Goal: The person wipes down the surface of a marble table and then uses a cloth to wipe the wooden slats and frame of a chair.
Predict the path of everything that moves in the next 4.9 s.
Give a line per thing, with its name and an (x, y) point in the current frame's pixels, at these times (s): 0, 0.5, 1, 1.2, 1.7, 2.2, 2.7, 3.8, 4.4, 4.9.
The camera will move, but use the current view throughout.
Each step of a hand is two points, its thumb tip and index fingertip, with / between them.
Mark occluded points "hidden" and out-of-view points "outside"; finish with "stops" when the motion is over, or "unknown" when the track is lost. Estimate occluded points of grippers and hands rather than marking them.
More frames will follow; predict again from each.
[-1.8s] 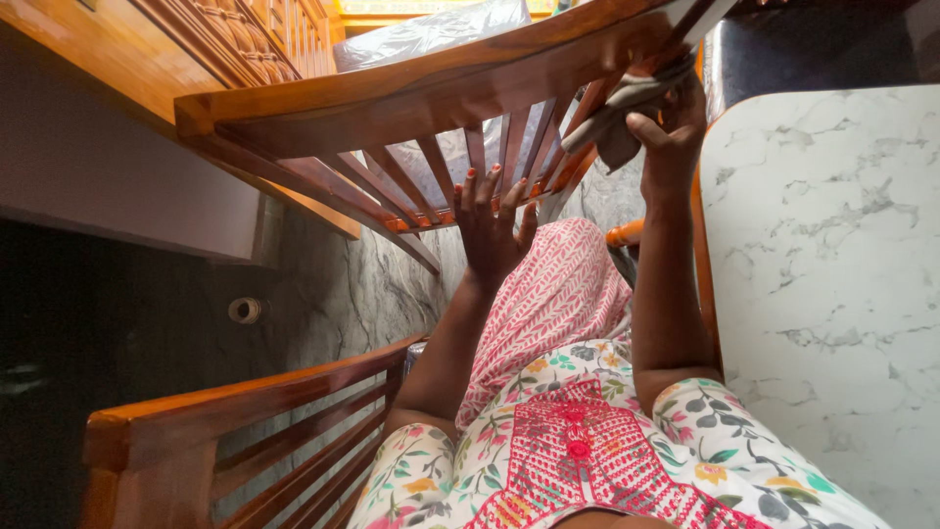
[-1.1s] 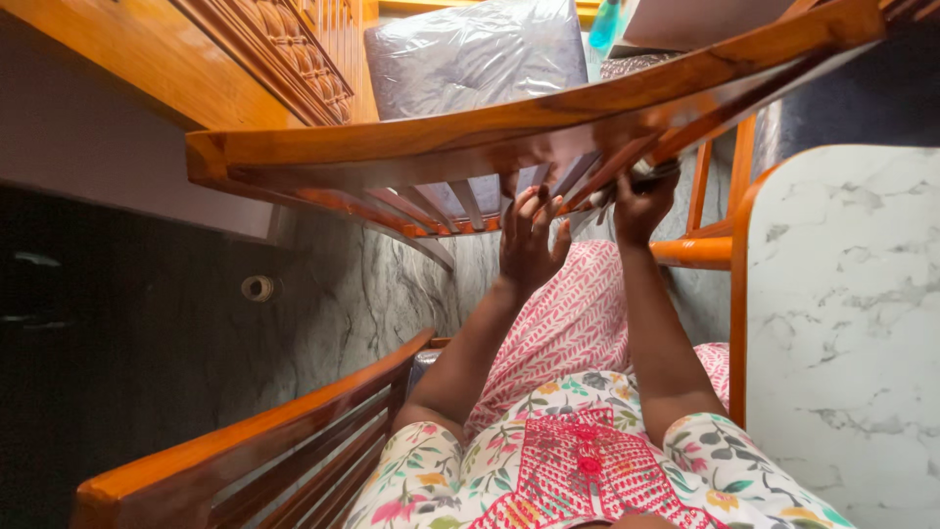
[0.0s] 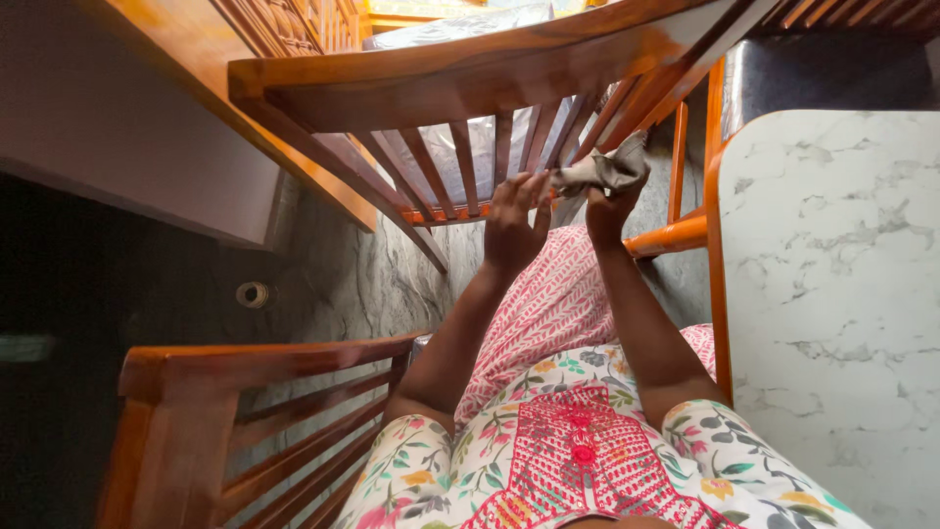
grey wiping cloth: (607, 170) (542, 202) (481, 278) (485, 280) (503, 290) (473, 275) (484, 277) (521, 219) (565, 178) (564, 170)
left hand: (549, 199)/(544, 171) (509, 210)/(511, 196) (475, 274)/(471, 262) (482, 298)/(462, 270) (428, 295)/(421, 284) (413, 286)/(411, 276) (414, 282)/(406, 275) (480, 250)/(476, 222) (554, 188)/(519, 160) (549, 171)/(536, 153)
right hand: (592, 184)/(626, 159) (532, 222)/(566, 169) (487, 299)/(481, 245) (487, 293)/(482, 263) (517, 275)/(511, 262) (521, 275)/(525, 266) (514, 264)/(520, 252) (556, 212)/(565, 193) (568, 179)/(595, 151) (562, 174)/(586, 138)

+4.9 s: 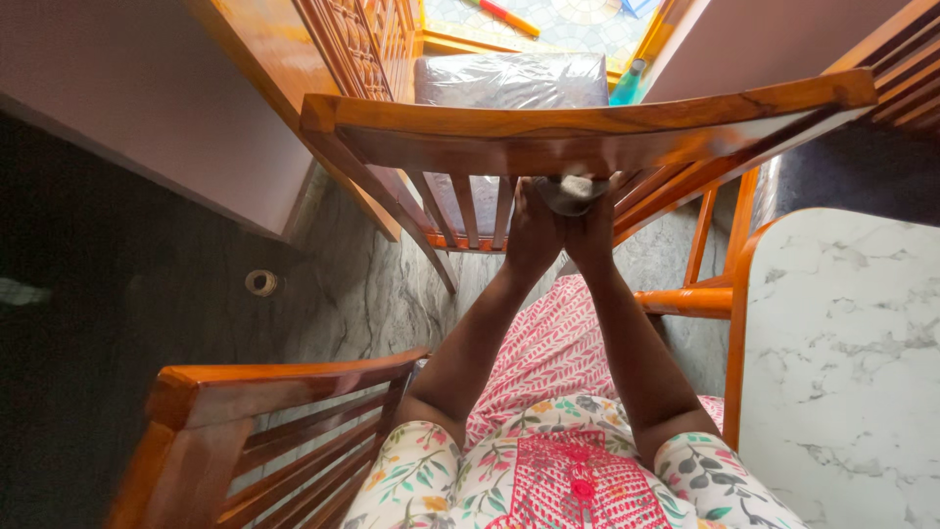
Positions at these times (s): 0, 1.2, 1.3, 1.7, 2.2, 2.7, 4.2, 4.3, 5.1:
grey wiping cloth: (570, 193) (523, 234) (523, 234) (528, 237) (544, 204) (558, 185) (523, 240) (523, 236) (534, 230)
left hand: (558, 191)/(546, 175) (522, 232)/(513, 216) (522, 234)/(510, 217) (531, 235)/(516, 225) (546, 209)/(522, 190) (537, 187)/(527, 162) (522, 235)/(513, 217) (522, 231)/(510, 214) (510, 230)/(501, 224)
right hand: (568, 196)/(590, 166) (528, 231)/(541, 212) (527, 232)/(541, 211) (529, 232)/(537, 214) (548, 197)/(557, 184) (569, 189)/(581, 160) (524, 237)/(536, 213) (523, 236)/(535, 214) (553, 239)/(560, 208)

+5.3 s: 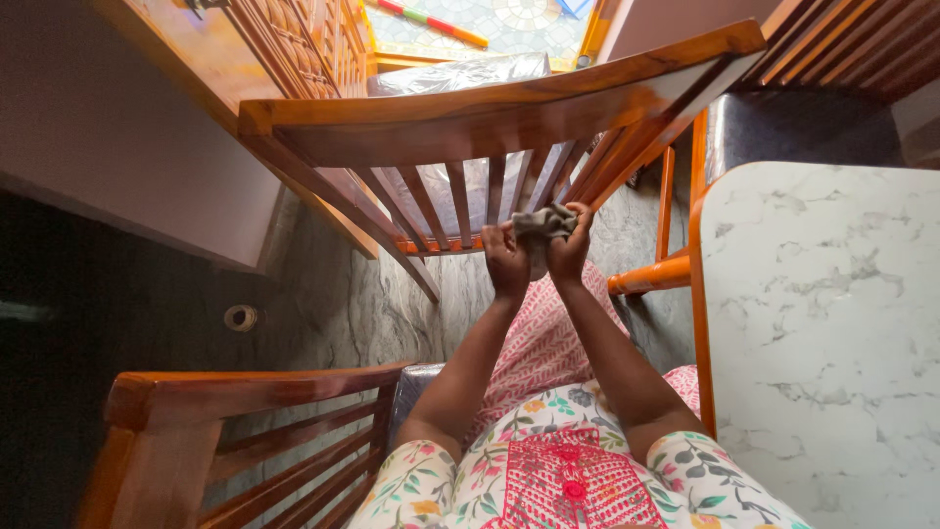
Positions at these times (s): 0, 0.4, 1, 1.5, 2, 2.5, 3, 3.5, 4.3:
grey wiping cloth: (542, 226) (592, 206) (575, 209) (544, 243) (545, 254) (554, 252) (582, 217) (577, 192) (527, 248)
left hand: (522, 228)/(514, 228) (564, 213)/(546, 189) (558, 220)/(556, 185) (541, 253)/(530, 218) (543, 259)/(535, 227) (546, 256)/(541, 248) (548, 225)/(545, 216) (566, 234)/(550, 191) (530, 275)/(520, 245)
right hand: (560, 232)/(568, 205) (599, 206)/(627, 190) (571, 206)/(576, 185) (543, 245)/(537, 223) (547, 255)/(546, 244) (556, 257)/(549, 241) (610, 216)/(612, 189) (577, 201)/(604, 179) (532, 249)/(533, 235)

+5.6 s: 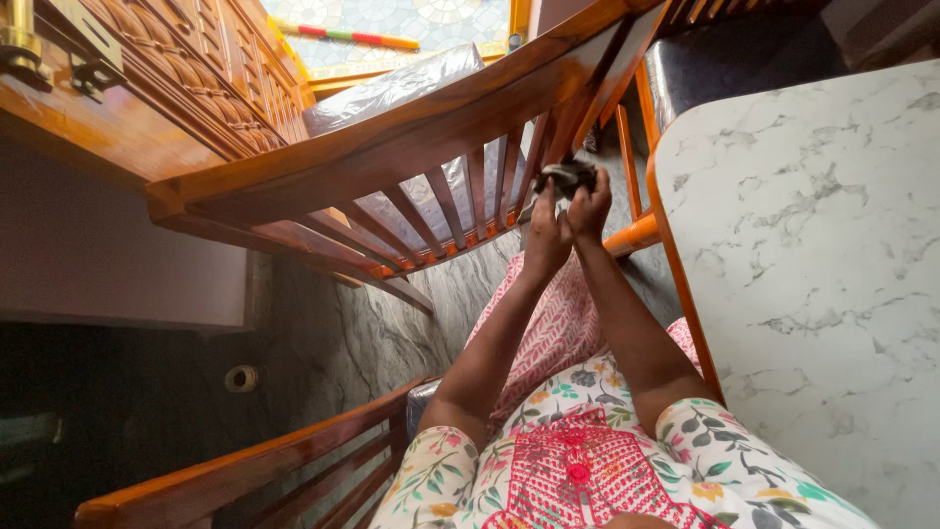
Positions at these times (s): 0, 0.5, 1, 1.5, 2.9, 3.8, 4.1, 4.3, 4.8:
grey wiping cloth: (564, 179) (589, 145) (573, 184) (565, 194) (611, 116) (567, 193) (561, 191) (558, 189) (571, 166)
left hand: (563, 216)/(547, 181) (594, 175)/(579, 139) (595, 189)/(571, 160) (584, 190)/(552, 169) (637, 162)/(622, 113) (592, 193)/(584, 180) (585, 192)/(573, 185) (582, 191)/(567, 186) (598, 195)/(570, 182)
right hand: (584, 187)/(582, 167) (594, 155)/(604, 122) (595, 168)/(582, 149) (576, 172)/(561, 162) (628, 114)/(625, 80) (570, 149)/(552, 136) (566, 152)/(547, 162) (557, 179)/(546, 177) (581, 172)/(572, 160)

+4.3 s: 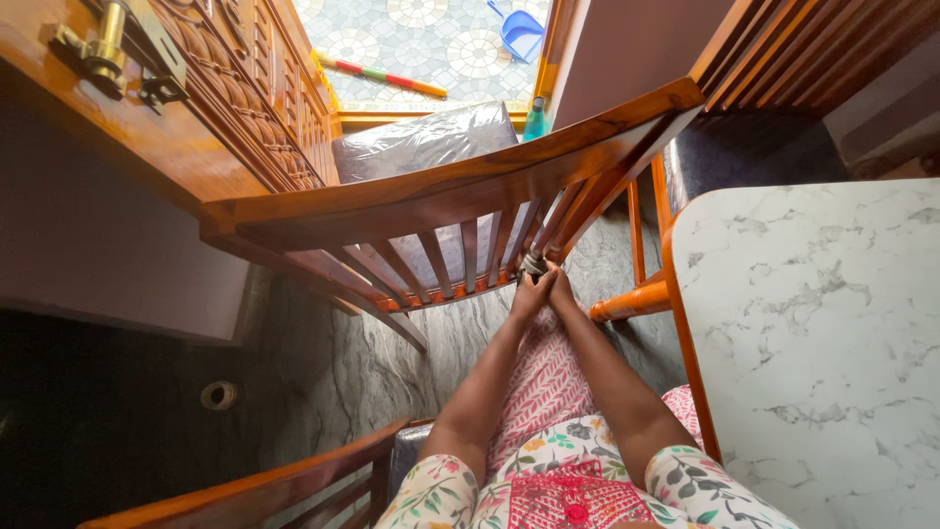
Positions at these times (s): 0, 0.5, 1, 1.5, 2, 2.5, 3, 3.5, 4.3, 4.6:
grey wiping cloth: (535, 264) (545, 243) (549, 213) (535, 234) (527, 271) (518, 267) (516, 267) (548, 235) (533, 252) (522, 269)
left hand: (556, 266)/(543, 263) (570, 267)/(544, 258) (589, 263)/(547, 221) (571, 261)/(543, 228) (556, 275)/(533, 247) (530, 271)/(522, 268) (507, 280)/(502, 274) (537, 256)/(527, 241) (536, 264)/(529, 239) (527, 269)/(515, 247)
right hand: (533, 255)/(523, 254) (553, 249)/(545, 239) (572, 221)/(555, 204) (542, 237)/(539, 221) (523, 254)/(521, 238) (526, 272)/(526, 260) (530, 273)/(523, 255) (551, 257)/(585, 234) (535, 258)/(534, 239) (519, 273)/(522, 262)

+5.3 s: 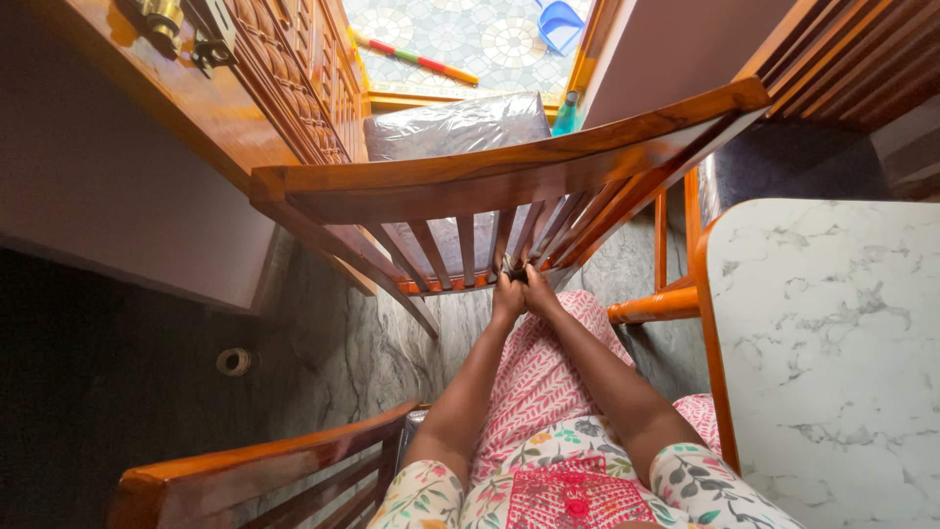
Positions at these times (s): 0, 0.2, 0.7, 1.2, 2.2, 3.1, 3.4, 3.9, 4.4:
grey wiping cloth: (515, 272) (516, 267) (519, 244) (534, 217) (554, 238) (534, 227) (539, 235) (510, 269) (504, 289)
left hand: (518, 275)/(515, 268) (515, 271)/(513, 269) (513, 261)/(508, 251) (519, 248)/(518, 224) (526, 263)/(516, 238) (555, 257)/(527, 209) (546, 257)/(521, 218) (514, 269)/(505, 243) (501, 285)/(494, 257)
right hand: (513, 275)/(513, 259) (519, 271)/(523, 255) (519, 255)/(524, 242) (529, 246)/(550, 213) (549, 261)/(574, 224) (547, 248)/(561, 212) (544, 253)/(557, 220) (516, 282)/(523, 246) (502, 297)/(510, 259)

